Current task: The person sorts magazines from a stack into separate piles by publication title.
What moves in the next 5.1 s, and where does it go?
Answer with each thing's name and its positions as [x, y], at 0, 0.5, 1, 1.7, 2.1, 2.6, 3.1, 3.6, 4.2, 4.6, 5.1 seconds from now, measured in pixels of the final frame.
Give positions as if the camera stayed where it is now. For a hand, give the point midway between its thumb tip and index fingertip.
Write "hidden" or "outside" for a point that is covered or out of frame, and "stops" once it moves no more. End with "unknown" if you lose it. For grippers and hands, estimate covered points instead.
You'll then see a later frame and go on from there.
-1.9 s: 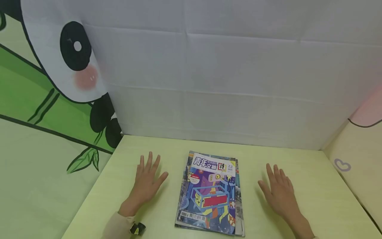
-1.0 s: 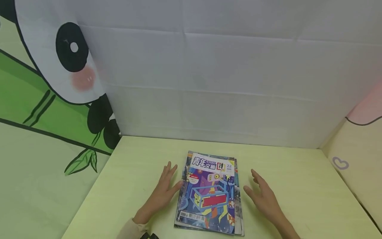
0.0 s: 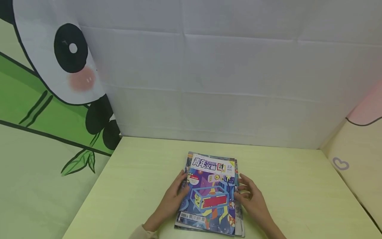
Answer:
purple illustrated magazine: [209, 193] [209, 193] [211, 193] [214, 194] [215, 193] [216, 193] [219, 193] [228, 197] [227, 197] [239, 200] [250, 201]
left hand: [183, 179] [184, 181] [184, 186] [187, 188] [187, 189] [189, 188] [192, 190] [200, 192] [199, 194] [211, 201] [224, 206]
right hand: [231, 182] [229, 184] [231, 184] [232, 185] [233, 184] [232, 184] [235, 184] [246, 187] [245, 188] [256, 191] [267, 191]

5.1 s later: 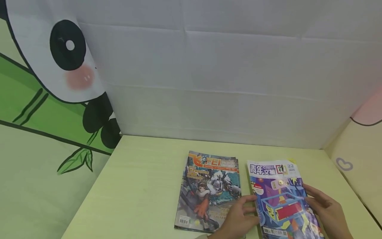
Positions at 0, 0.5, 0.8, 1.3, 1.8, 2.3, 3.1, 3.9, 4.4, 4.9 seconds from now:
purple illustrated magazine: [281, 201] [287, 201] [289, 201] [290, 196] stops
left hand: [254, 208] [262, 211] [265, 211] [271, 208] [271, 208] [262, 207] [209, 182] [180, 167] [177, 168] [177, 172]
right hand: [296, 189] [301, 190] [303, 188] [303, 182] [304, 185] [304, 186] [285, 180] [253, 172] [243, 174] [237, 177]

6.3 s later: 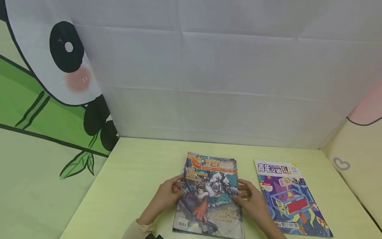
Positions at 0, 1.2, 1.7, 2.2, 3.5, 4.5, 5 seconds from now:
magazine with orange title and anime cover: [209, 194] [210, 195] [205, 192] [192, 188] [150, 186] [148, 191] [146, 190]
left hand: [178, 184] [178, 187] [174, 183] [163, 177] [122, 170] [118, 175] [117, 175]
right hand: [229, 187] [231, 185] [225, 180] [212, 174] [169, 174] [166, 182] [163, 184]

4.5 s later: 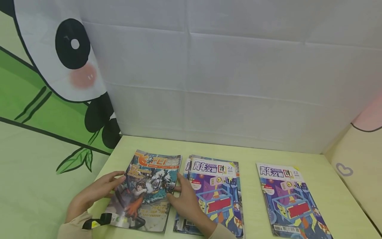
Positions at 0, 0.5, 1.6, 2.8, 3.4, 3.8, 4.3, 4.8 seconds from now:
left hand: [119, 173] [118, 173] [127, 165] [177, 171] [183, 178] [185, 180] [186, 181] [189, 183]
right hand: [167, 181] [164, 183] [171, 178] [225, 181] [229, 181] [231, 183] [234, 186] [233, 187]

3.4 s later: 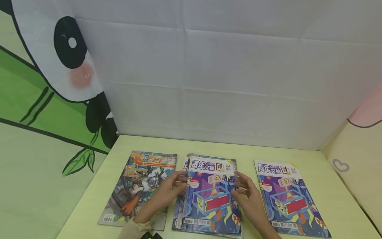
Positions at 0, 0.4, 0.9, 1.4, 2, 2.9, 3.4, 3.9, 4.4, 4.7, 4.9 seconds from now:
purple illustrated magazine: [212, 194] [212, 194] [212, 194] [217, 194] [219, 196] [221, 195] [222, 194] [233, 194] [250, 194] [259, 195] [265, 195]
left hand: [181, 177] [183, 179] [184, 180] [187, 182] [189, 183] [194, 189] [196, 188] [206, 187] [223, 187] [231, 191] [238, 194]
right hand: [228, 179] [229, 181] [232, 184] [231, 185] [235, 184] [237, 184] [237, 184] [247, 182] [264, 183] [273, 183] [279, 184]

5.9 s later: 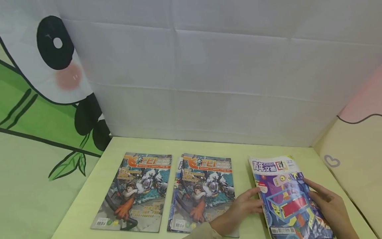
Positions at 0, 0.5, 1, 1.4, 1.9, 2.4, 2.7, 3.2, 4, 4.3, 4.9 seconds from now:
left hand: [255, 195] [260, 194] [258, 192] [257, 190] [258, 193] [258, 193] [259, 194] [242, 190] [195, 178] [187, 170] [177, 165]
right hand: [297, 184] [302, 184] [299, 183] [301, 183] [305, 183] [305, 183] [305, 184] [297, 181] [266, 176] [254, 175] [242, 175]

